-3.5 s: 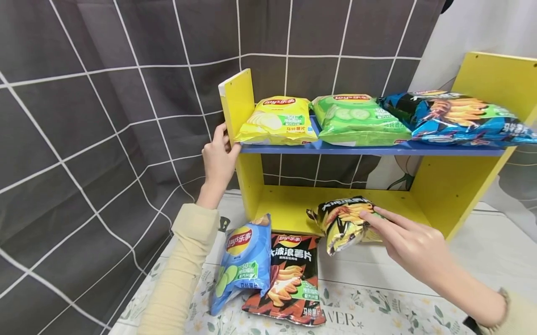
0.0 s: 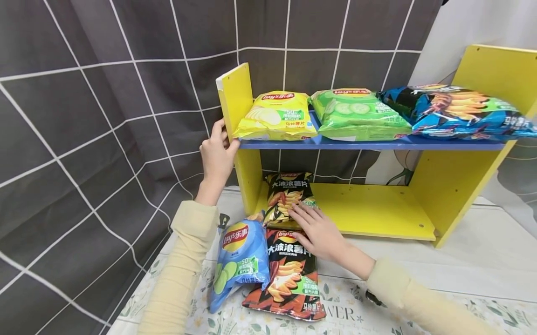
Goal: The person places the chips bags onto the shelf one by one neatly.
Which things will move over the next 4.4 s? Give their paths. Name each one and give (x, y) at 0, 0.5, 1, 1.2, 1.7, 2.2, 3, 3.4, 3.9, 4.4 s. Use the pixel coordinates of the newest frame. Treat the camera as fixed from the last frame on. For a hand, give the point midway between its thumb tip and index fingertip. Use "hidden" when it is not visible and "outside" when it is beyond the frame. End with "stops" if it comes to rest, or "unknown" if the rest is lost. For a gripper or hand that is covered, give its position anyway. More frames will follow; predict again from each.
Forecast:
black and red chips bag: (288, 274) (288, 274) (289, 271) (289, 271) (292, 271) (303, 278) (314, 280) (322, 273) (345, 230) (357, 214)
right hand: (295, 224) (285, 275) (287, 293) (288, 295) (295, 290) (310, 290) (334, 294) (354, 290) (376, 242) (385, 224)

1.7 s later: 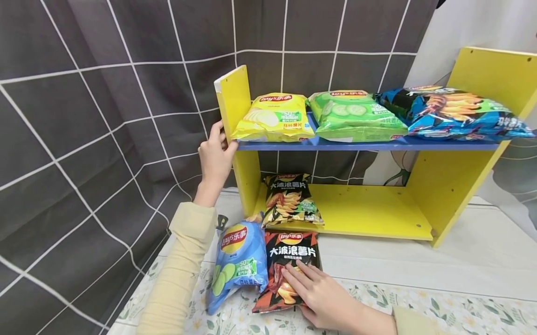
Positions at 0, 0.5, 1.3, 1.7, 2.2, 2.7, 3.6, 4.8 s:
black and red chips bag: (290, 272) (301, 278) (312, 280) (320, 273) (342, 230) (355, 214) (350, 210) (338, 202)
right hand: (294, 291) (308, 290) (332, 293) (352, 289) (373, 242) (383, 224) (362, 225) (347, 221)

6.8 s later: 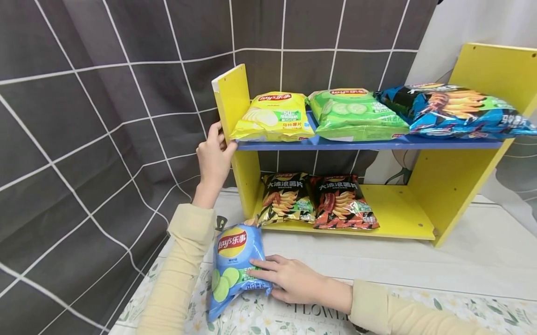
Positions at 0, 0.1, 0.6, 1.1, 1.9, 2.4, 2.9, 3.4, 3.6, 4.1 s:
light blue lime chips bag: (237, 266) (237, 266) (240, 277) (256, 279) (255, 279) (266, 283) (285, 286) (316, 274) (331, 257) (371, 210)
right hand: (260, 283) (261, 285) (272, 294) (295, 289) (269, 293) (280, 295) (302, 302) (336, 293) (354, 272) (394, 222)

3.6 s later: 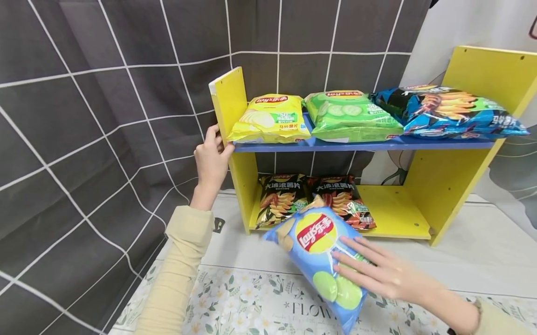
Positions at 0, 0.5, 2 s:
light blue lime chips bag: (327, 256) (366, 210) hidden
right hand: (350, 271) (389, 222) unknown

